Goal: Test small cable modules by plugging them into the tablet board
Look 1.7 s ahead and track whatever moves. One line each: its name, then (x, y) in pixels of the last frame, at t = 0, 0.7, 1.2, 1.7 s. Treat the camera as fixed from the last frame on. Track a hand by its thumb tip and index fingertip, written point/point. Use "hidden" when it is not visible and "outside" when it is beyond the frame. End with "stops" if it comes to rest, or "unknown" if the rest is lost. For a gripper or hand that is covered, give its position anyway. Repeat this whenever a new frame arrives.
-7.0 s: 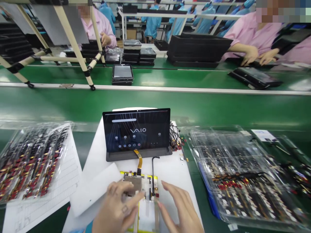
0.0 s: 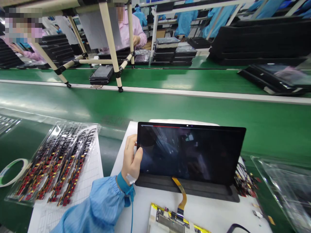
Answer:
left hand: (141, 145)/(146, 136) (142, 146)/(144, 136) (143, 144)/(138, 135) (132, 139)/(129, 129)

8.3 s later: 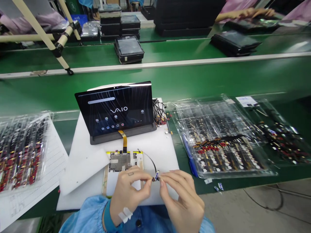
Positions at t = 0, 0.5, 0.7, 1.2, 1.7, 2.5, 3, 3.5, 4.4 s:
black flex cable module with blue tab: (154, 166) (156, 163) (157, 162) (159, 166) (158, 162) (140, 150) stops
left hand: (148, 177)/(155, 185) (149, 177)/(156, 186) (150, 177)/(157, 186) (152, 180)/(157, 188) (145, 181)/(151, 185) (128, 173)/(135, 170) (131, 175)/(140, 170) (133, 174)/(140, 169) (130, 174)/(137, 170)
right hand: (164, 177)/(158, 180) (160, 179)/(159, 178) (162, 178)/(160, 181) (165, 181)/(165, 175) (162, 181)/(157, 181) (147, 168)/(140, 168) stops

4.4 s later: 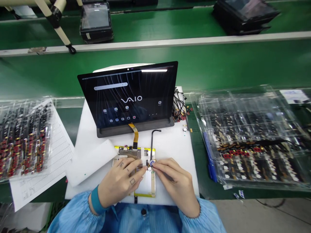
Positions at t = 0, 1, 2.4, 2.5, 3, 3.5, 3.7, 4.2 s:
white foam pad: (90, 162) (90, 162) (90, 162) (90, 162) (92, 162) (139, 174) (146, 177) (142, 168)
left hand: (140, 172)/(147, 168) (141, 173)/(148, 168) (139, 174)/(149, 166) (134, 174)/(145, 164) (94, 165)/(89, 148) (134, 174)/(140, 156) (142, 178)/(148, 161) (145, 169)/(151, 165)
right hand: (157, 167)/(151, 166) (156, 166)/(150, 165) (158, 169)/(150, 164) (160, 175)/(151, 163) (132, 143)/(131, 121) (185, 133)/(180, 121) (184, 131)/(178, 121) (185, 133)/(180, 124)

